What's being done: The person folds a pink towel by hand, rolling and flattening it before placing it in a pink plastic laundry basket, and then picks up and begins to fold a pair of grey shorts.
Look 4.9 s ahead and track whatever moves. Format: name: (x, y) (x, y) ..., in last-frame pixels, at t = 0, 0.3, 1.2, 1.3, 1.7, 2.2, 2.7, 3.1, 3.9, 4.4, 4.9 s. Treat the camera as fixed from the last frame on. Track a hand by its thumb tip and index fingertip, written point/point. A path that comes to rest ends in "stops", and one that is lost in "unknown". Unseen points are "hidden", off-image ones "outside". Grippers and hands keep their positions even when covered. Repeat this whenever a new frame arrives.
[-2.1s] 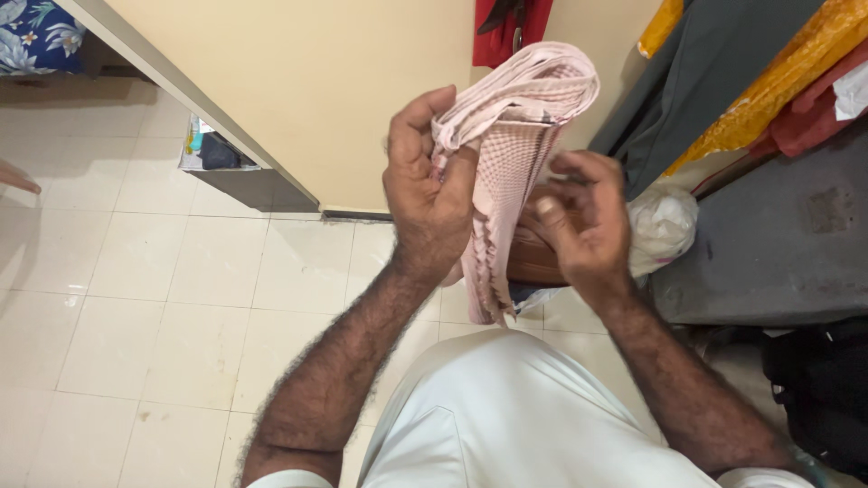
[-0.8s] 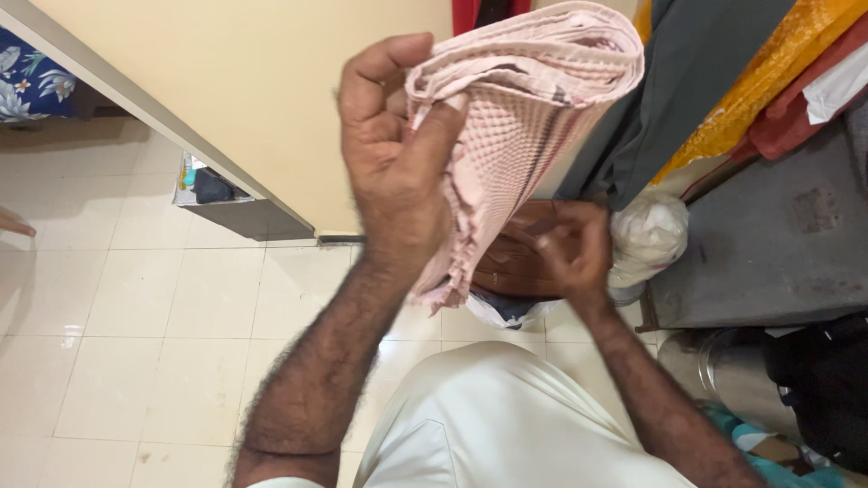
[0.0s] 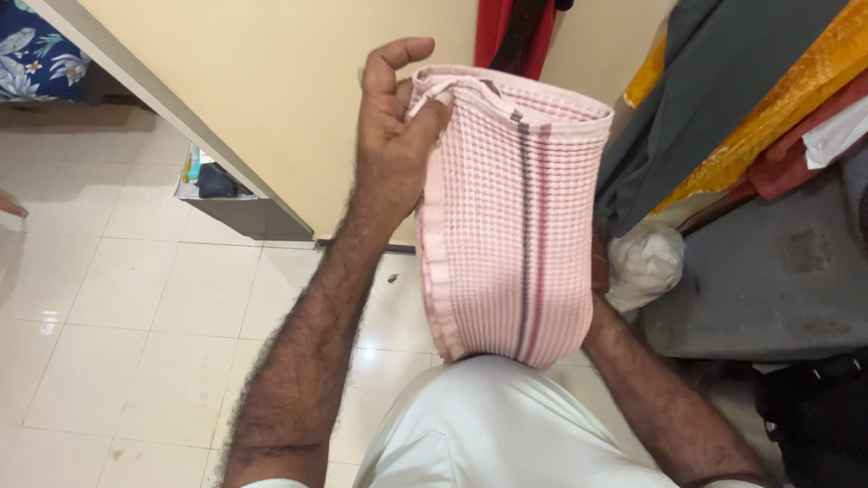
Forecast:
pink striped towel: (509, 217) (504, 221) (500, 317) (495, 318) (492, 315) (502, 292) (492, 279) (491, 268) (490, 264) (482, 273) (434, 254)
left hand: (443, 102)/(428, 37) (430, 108)/(419, 66) (540, 243)/(549, 230) (535, 239)/(551, 229) (538, 243)/(534, 235) (542, 213)/(547, 235) (531, 204)/(548, 231) (511, 220)/(544, 202) (397, 218)/(461, 218) (435, 274)/(459, 242) (413, 258)/(430, 231)
right hand: (530, 209)/(513, 192) (523, 238)/(503, 228) (519, 272)/(499, 267) (522, 279)/(500, 274) (526, 275)/(506, 271) (543, 242)/(522, 241) (542, 223)/(521, 224) (535, 204)/(515, 206) (542, 206)/(519, 206) (550, 205)/(519, 212) (553, 214)/(538, 202)

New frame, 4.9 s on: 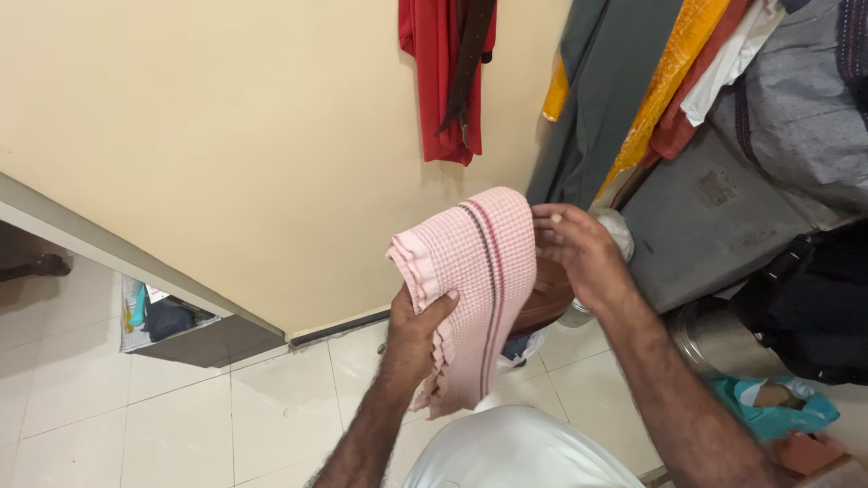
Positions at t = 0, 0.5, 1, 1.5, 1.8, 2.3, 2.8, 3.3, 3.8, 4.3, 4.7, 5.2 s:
pink striped towel: (468, 287) (483, 245) (510, 226) (546, 229) (547, 232) (548, 235) (532, 223) (537, 228) (524, 235) (512, 213) (519, 220) (542, 256)
left hand: (454, 296)/(455, 269) (533, 313)/(496, 261) (577, 320)/(537, 245) (482, 239)/(454, 218) (506, 231)/(489, 200) (529, 239)/(519, 197) (514, 253)/(494, 191) (503, 258)/(470, 201) (509, 248)/(490, 202) (482, 227)/(459, 185) (468, 227)/(448, 181) (469, 229)/(476, 212)
right hand: (555, 220)/(536, 216) (593, 237)/(516, 232) (559, 296)/(562, 194) (578, 230)/(582, 180) (589, 230)/(586, 176) (613, 205)/(595, 154) (580, 191)/(578, 153) (588, 188)/(597, 148) (592, 223)/(564, 194) (554, 225)/(536, 186) (561, 215)/(554, 163) (587, 215)/(578, 184)

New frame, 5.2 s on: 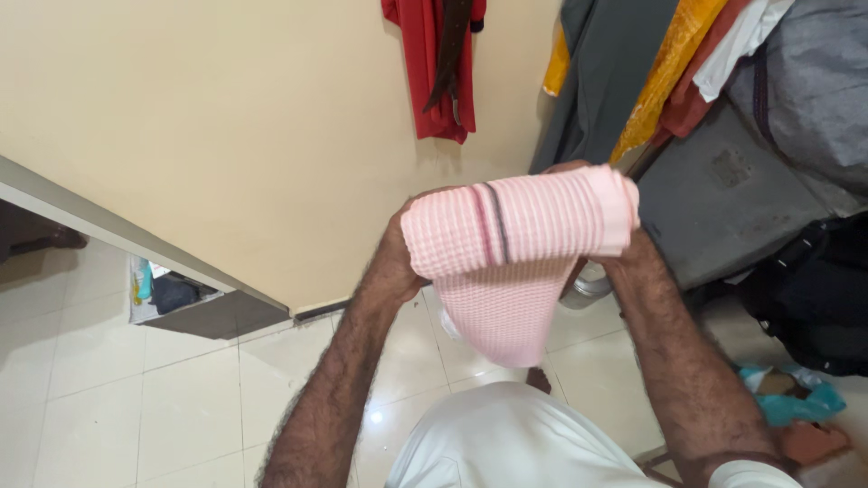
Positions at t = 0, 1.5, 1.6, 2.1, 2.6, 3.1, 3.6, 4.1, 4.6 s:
pink striped towel: (515, 241) (516, 261) (512, 258) (484, 245) (485, 245) (494, 241) (485, 249) (491, 229) (505, 223)
left hand: (440, 212)/(453, 195) (475, 288)/(459, 229) (464, 281)/(458, 221) (439, 235)/(418, 191) (438, 225)/(412, 198) (447, 251)/(432, 216) (446, 243)/(440, 212) (450, 251)/(426, 198) (445, 253)/(455, 229)
right hand: (561, 200)/(555, 166) (569, 196)/(563, 185) (585, 194)/(563, 156) (591, 199)/(528, 193) (543, 236)/(516, 216) (541, 223)/(523, 206) (534, 238)/(512, 224) (536, 241)/(522, 210) (567, 206)/(553, 187)

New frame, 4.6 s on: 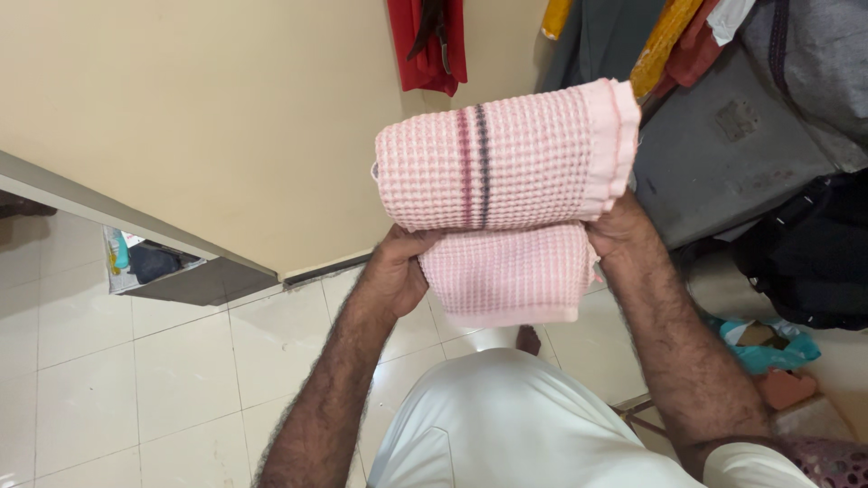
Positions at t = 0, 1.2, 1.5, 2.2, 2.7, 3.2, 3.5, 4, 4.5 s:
pink striped towel: (502, 192) (497, 231) (498, 237) (451, 219) (455, 222) (444, 227) (443, 221) (456, 241) (458, 251)
left hand: (437, 226)/(447, 199) (432, 242)/(414, 165) (441, 238)/(414, 158) (380, 185)/(455, 174) (384, 194)/(455, 179) (390, 192)/(444, 171) (387, 186)/(443, 169) (405, 207)/(451, 188) (397, 208)/(455, 195)
right hand: (570, 173)/(555, 152) (636, 207)/(550, 180) (549, 257)/(527, 206) (463, 306)/(462, 250) (485, 262)/(464, 156) (428, 220)/(433, 153) (431, 213)/(448, 124) (426, 250)/(436, 180) (470, 209)/(481, 203)

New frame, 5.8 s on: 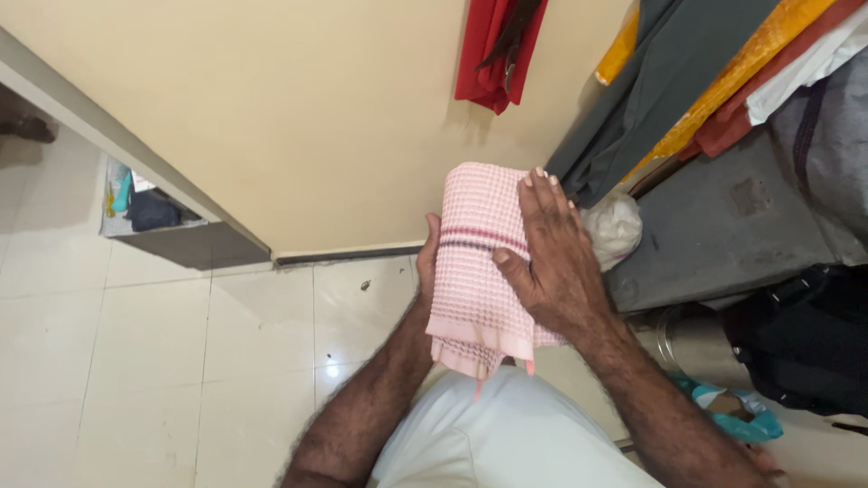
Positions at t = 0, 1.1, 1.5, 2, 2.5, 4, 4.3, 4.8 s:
pink striped towel: (491, 266) (518, 267) (526, 260) (541, 258) (539, 272) (516, 276) (525, 282) (538, 283)
left hand: (428, 215)/(499, 213) (479, 213)/(485, 199) (534, 232)/(493, 183) (499, 232)/(510, 218) (515, 245)/(520, 223) (494, 285)/(503, 253) (504, 288)/(512, 257) (498, 264)/(513, 247)
right hand: (495, 256)/(527, 186) (552, 240)/(537, 214) (559, 258)/(521, 246) (596, 247)/(552, 228) (592, 276)/(560, 248) (531, 326)/(554, 273) (561, 322)/(562, 270) (568, 321)/(561, 276)

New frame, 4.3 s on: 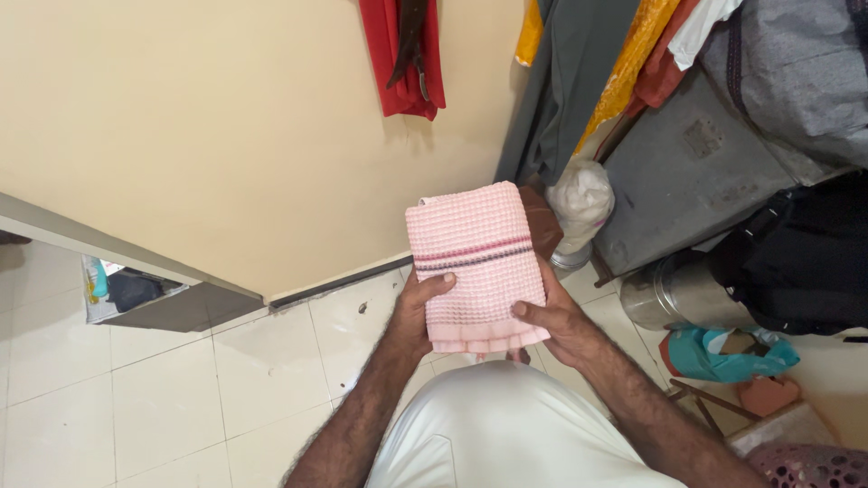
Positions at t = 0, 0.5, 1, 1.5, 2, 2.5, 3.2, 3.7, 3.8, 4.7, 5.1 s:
pink striped towel: (476, 267) (487, 266) (488, 280) (499, 284) (526, 278) (515, 260) (519, 255) (512, 267) (513, 266) (556, 254) (574, 262)
left hand: (451, 277)/(461, 246) (437, 256)/(460, 236) (486, 244)/(491, 165) (479, 250)/(495, 208) (477, 225)/(504, 199) (461, 223)/(478, 193) (472, 221)/(481, 196) (462, 258)/(466, 206) (466, 254)/(471, 205) (558, 273)/(534, 210) (601, 289)/(590, 217)
right hand: (514, 299)/(516, 248) (521, 296)/(514, 254) (528, 309)/(519, 251) (548, 305)/(536, 248) (595, 230)/(523, 230) (648, 222)/(566, 216) (595, 273)/(557, 246) (549, 284)/(546, 252) (553, 284)/(547, 253) (582, 273)/(579, 237) (592, 276)/(593, 238)

